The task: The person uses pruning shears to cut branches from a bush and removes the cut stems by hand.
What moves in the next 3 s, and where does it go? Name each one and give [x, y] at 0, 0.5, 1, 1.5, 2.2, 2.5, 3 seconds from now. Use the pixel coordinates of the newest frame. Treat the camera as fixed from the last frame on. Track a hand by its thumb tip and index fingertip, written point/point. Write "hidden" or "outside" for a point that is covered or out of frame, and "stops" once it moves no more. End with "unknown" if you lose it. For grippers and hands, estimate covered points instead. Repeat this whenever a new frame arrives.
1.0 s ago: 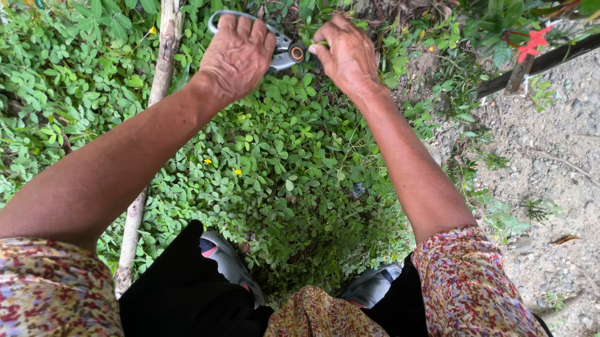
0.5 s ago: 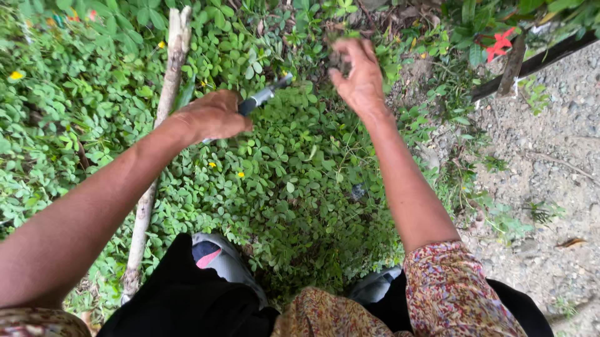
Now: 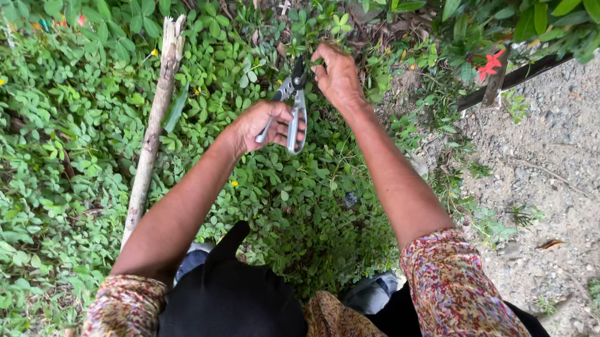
grey pruning shears: [289, 101] [289, 106] [305, 87] [278, 98] [286, 63] [282, 78] [253, 102]
thin leafy stem: [334, 42] [338, 44] [342, 43] [334, 28] [334, 31] [340, 36] hidden
left hand: [292, 113]/[301, 116] [296, 119]/[300, 122] [310, 94]/[314, 104] [286, 111]/[282, 117] [261, 80]/[264, 81] [267, 91]/[266, 87] [258, 134]/[257, 110]
right hand: [315, 64]/[315, 58] [328, 63]/[325, 55] [335, 64]/[333, 55] [313, 36]/[318, 30] [317, 41]/[319, 37] [358, 41]/[360, 33] [322, 22]/[325, 17]

